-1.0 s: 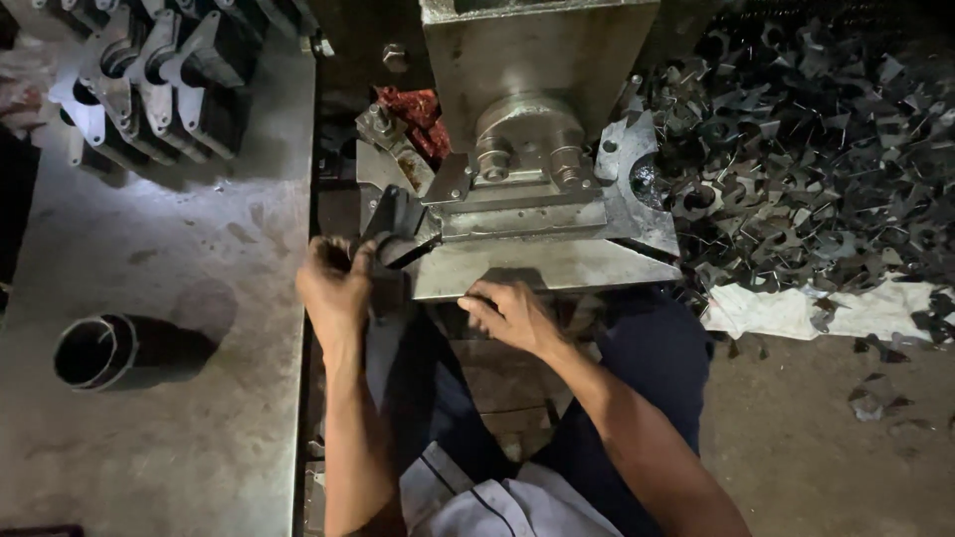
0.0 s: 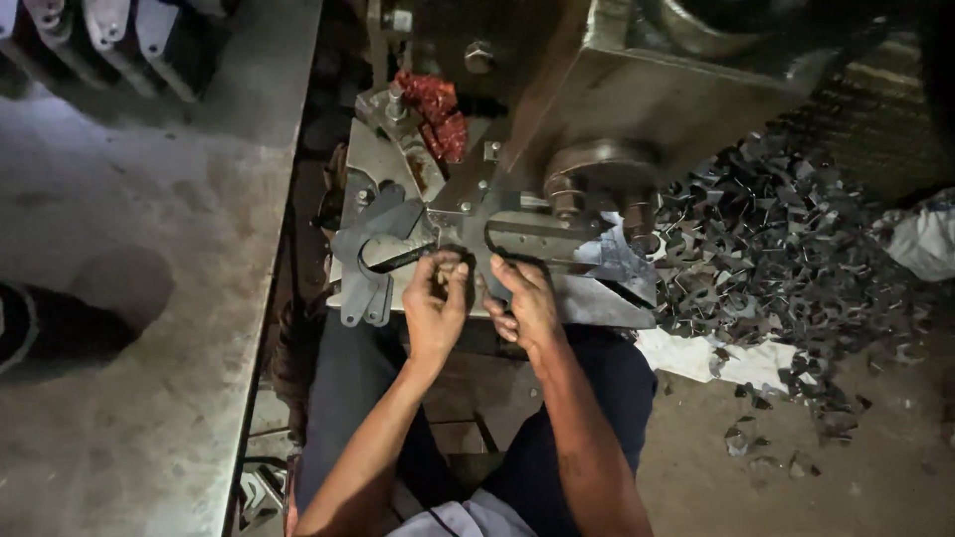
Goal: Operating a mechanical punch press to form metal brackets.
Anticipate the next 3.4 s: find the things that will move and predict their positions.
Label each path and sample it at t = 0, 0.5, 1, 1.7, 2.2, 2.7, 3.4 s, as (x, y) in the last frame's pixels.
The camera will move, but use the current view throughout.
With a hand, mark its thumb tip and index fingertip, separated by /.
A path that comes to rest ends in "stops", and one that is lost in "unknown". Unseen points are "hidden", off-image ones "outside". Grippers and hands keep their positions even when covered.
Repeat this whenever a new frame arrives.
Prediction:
flat dark metal bracket plate: (473, 239) (475, 240) (522, 245) (508, 277) (512, 279) (517, 276) (519, 311)
left hand: (462, 266)/(457, 261) (462, 274)/(458, 264) (493, 260)/(510, 239) (499, 275)/(500, 268) (497, 283)/(501, 278) (497, 280)/(500, 274) (366, 246)/(327, 219)
right hand: (497, 257)/(494, 276) (497, 255)/(487, 269) (571, 259)/(539, 249) (547, 293)/(536, 275) (544, 280)/(536, 272) (549, 271)/(566, 251) (548, 323)/(549, 319)

